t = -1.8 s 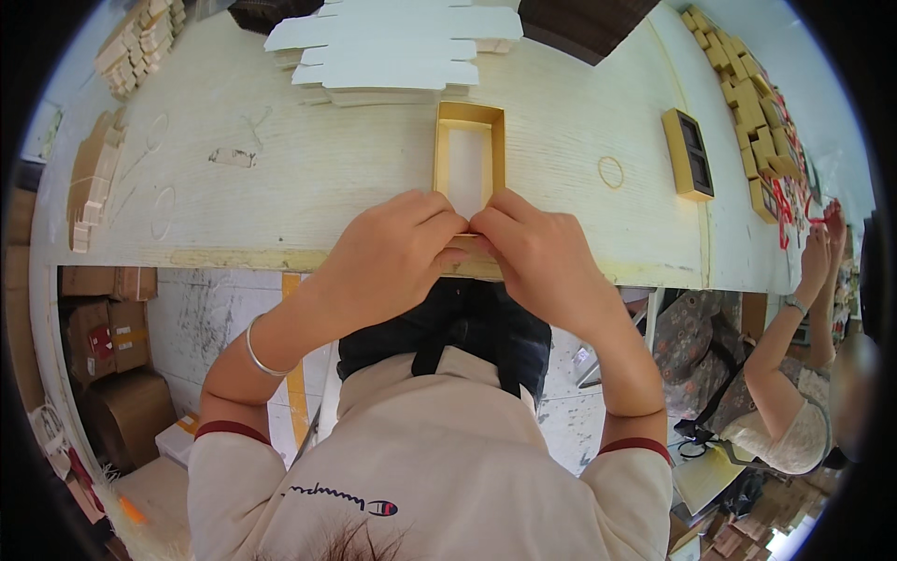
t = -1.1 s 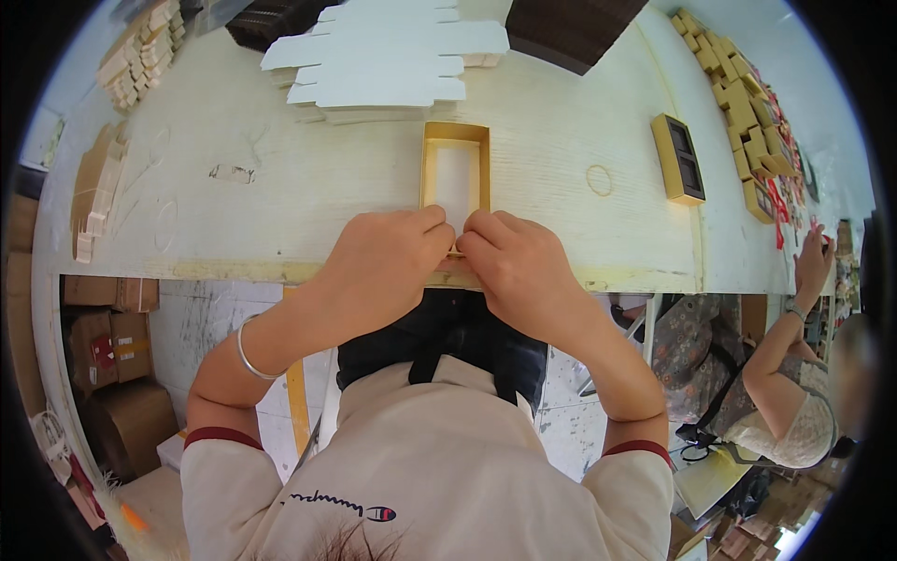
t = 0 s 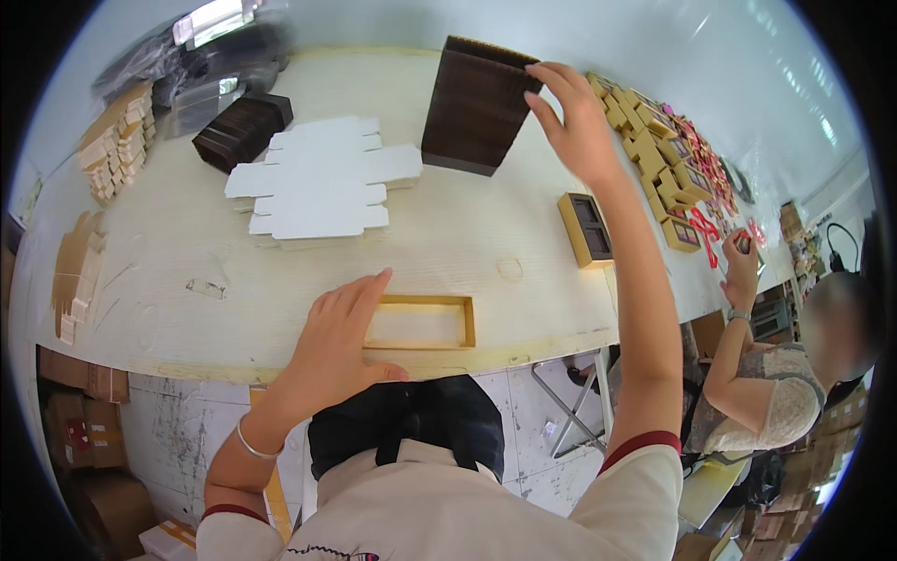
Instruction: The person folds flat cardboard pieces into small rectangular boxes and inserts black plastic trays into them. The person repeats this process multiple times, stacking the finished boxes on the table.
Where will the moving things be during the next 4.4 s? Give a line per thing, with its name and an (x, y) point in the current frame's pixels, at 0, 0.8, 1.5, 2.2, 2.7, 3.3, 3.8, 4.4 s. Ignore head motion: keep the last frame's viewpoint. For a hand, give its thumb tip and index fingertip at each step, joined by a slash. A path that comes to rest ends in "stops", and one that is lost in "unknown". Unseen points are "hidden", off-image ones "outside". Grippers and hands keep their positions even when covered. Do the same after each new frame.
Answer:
gold and white cardboard box: (418, 323) (426, 327) (423, 346) (419, 347) (539, 253) (585, 224) stops
black plastic tray: (493, 52) (507, 251) (422, 325) (419, 325) (547, 242) (593, 216) stops
gold and white cardboard box: (322, 177) (322, 177) (322, 177) (322, 177) (322, 177) (322, 177) (319, 167) (372, 218)
left hand: (404, 363)/(389, 281) (397, 368)/(390, 286) (382, 355)/(400, 289) (391, 361)/(405, 287) outside (203, 512)/(284, 485) (253, 315)/(274, 325) (300, 270)/(299, 249)
right hand: (531, 93)/(530, 73) (541, 198)/(531, 197) (498, 356)/(474, 315) (440, 367)/(432, 335) (559, 283)/(562, 252) (366, 250)/(355, 205) (366, 217)/(369, 216) (444, 263)/(436, 251)

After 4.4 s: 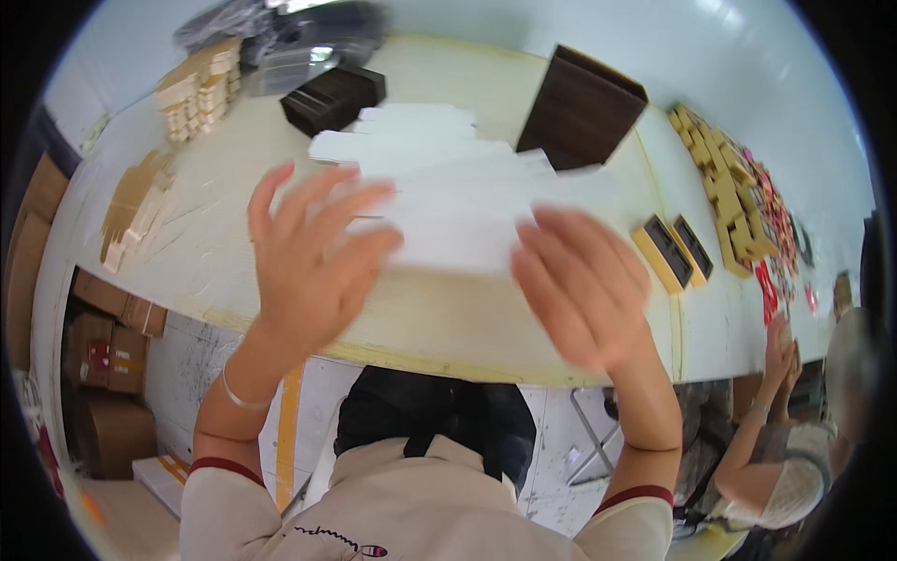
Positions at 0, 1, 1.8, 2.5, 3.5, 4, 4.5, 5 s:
gold and white cardboard box: (462, 208) (487, 316) (475, 321) (474, 344) (467, 333) (468, 329) (470, 328) (478, 313)
left hand: (376, 246)/(381, 224) (454, 372)/(456, 363) (463, 450)/(415, 343) (460, 306)/(485, 283) (442, 379)/(449, 359) (415, 308)/(447, 276) (429, 360)/(443, 350) (449, 380)/(449, 366)
right hand: (529, 268)/(526, 254) (500, 381)/(501, 373) (486, 431)/(491, 432) (473, 417)/(483, 396) (486, 394)/(483, 375) (496, 372)/(487, 366) (462, 397)/(464, 389) (452, 378)/(462, 360)

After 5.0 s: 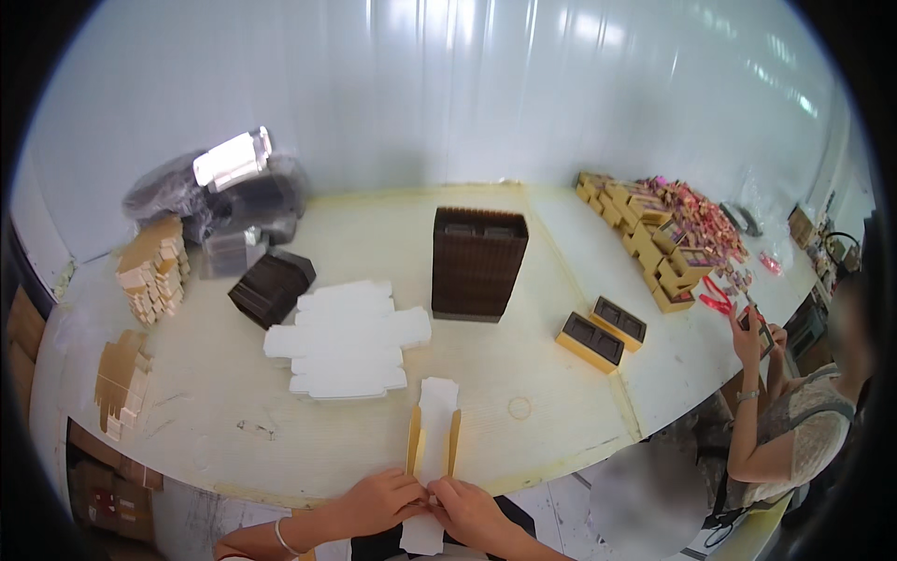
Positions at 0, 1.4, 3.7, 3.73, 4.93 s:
left hand: (428, 508)/(424, 498) (429, 494)/(429, 475) (440, 499)/(433, 493) (440, 499)/(433, 493) (429, 493)/(421, 489)
right hand: (430, 506)/(431, 492) (443, 491)/(442, 475) (454, 506)/(452, 488) (458, 509)/(452, 489) (454, 492)/(447, 485)

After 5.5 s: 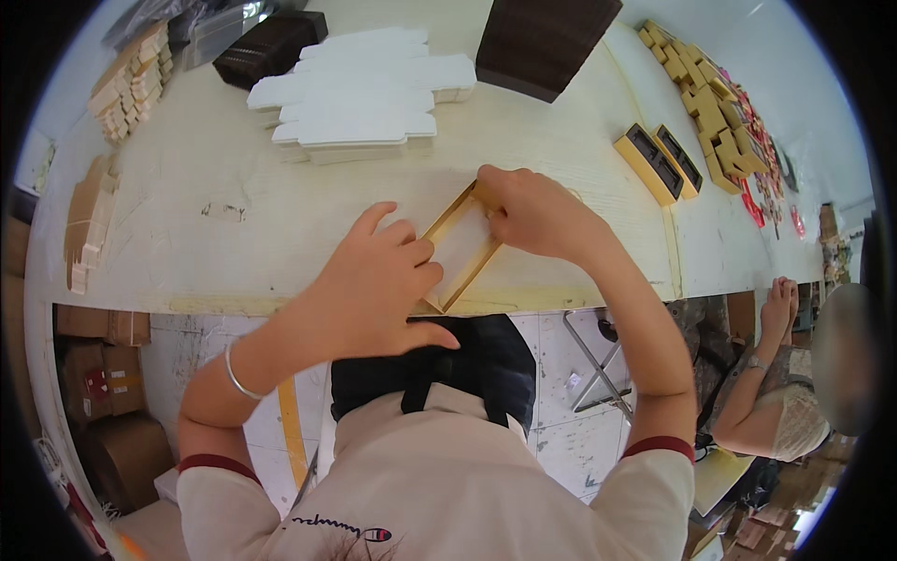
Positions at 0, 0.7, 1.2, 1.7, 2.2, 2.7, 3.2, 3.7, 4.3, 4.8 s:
gold and white cardboard box: (460, 247) (462, 256) (459, 257) (488, 287) (460, 290) (448, 281) (525, 297) (646, 205) stops
black plastic tray: hidden outside (640, 32) (492, 256) (466, 265) (445, 253) (529, 270) (655, 195) (661, 204) (661, 204)
gold and white cardboard box: (360, 87) (360, 87) (360, 87) (360, 87) (360, 87) (360, 87) (360, 87) (358, 90) (474, 238) (452, 252)
left hand: (440, 323)/(421, 290) (438, 307)/(425, 223) (430, 305)/(424, 213) (432, 293)/(452, 220) (418, 288)/(452, 216) (420, 290)/(452, 200) (502, 305)/(528, 232) (342, 150)/(345, 127) (425, 321)/(458, 300) (446, 324)/(445, 298)
right hand: (500, 209)/(496, 195) (593, 10)/(592, 6) (698, 38)/(653, 28) (530, 228)/(532, 186) (517, 313)/(501, 275) (479, 341)/(479, 260) (544, 309)/(540, 269) (623, 248)/(635, 210) (532, 328)/(540, 320) (498, 327)/(490, 298)

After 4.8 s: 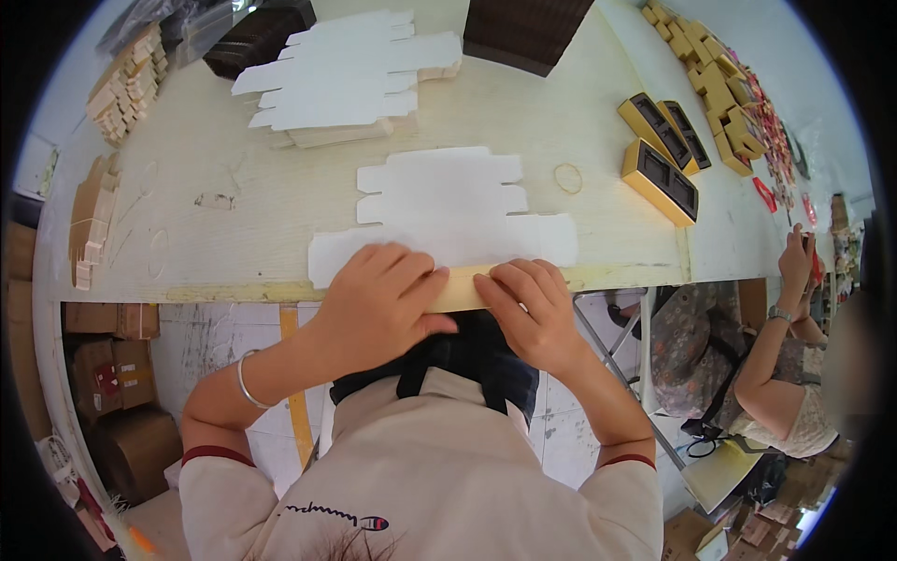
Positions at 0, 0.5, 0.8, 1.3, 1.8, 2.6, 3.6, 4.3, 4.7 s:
gold and white cardboard box: (443, 231) (451, 226) (452, 232) (444, 269) (439, 248) (444, 235) (447, 222) (445, 213) (451, 207)
left hand: (437, 307)/(434, 279) (443, 299)/(440, 248) (419, 337)/(405, 248) (433, 218)/(483, 194) (434, 200)/(462, 200) (413, 279)/(423, 238) (444, 294)/(439, 286) (444, 287)/(442, 275) (446, 278)/(458, 238)
right hand: (493, 309)/(482, 279) (494, 280)/(492, 273) (427, 390)/(428, 348) (475, 344)/(483, 319) (465, 276)/(473, 263) (462, 253)/(457, 235) (480, 330)/(460, 273) (466, 298)/(461, 269) (461, 285)/(463, 238)

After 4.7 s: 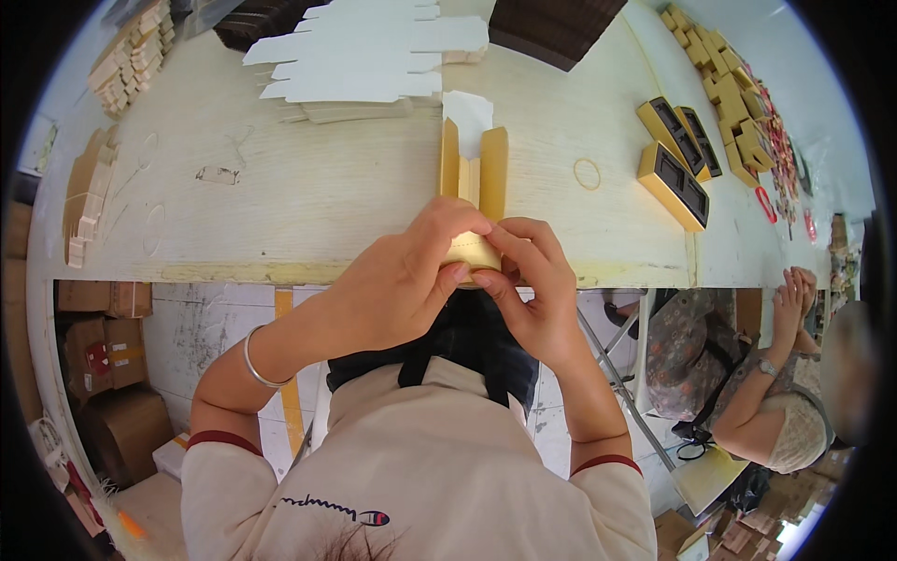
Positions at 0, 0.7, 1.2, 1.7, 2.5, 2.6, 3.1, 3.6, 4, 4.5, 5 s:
gold and white cardboard box: (471, 194) (481, 193) (491, 201) (456, 209) (463, 212) (463, 205) (472, 192) (466, 190) (465, 179) (464, 175) (469, 183)
left hand: (463, 266)/(479, 226) (448, 267)/(457, 251) (436, 268)/(441, 261) (433, 281)/(451, 243) (448, 282)/(455, 268) (450, 277)/(459, 260) (453, 260)/(474, 237) (464, 262)/(458, 243) (473, 245)/(461, 203) (468, 242)/(463, 213) (434, 256)/(429, 249)
right hand: (476, 274)/(483, 227) (483, 277)/(479, 254) (466, 290)/(473, 275) (493, 307)/(479, 272) (480, 297)/(487, 283) (488, 284)/(487, 276) (485, 265)/(480, 253) (493, 293)/(487, 266) (477, 238)/(493, 215) (489, 255)/(480, 227) (477, 260)/(474, 254)

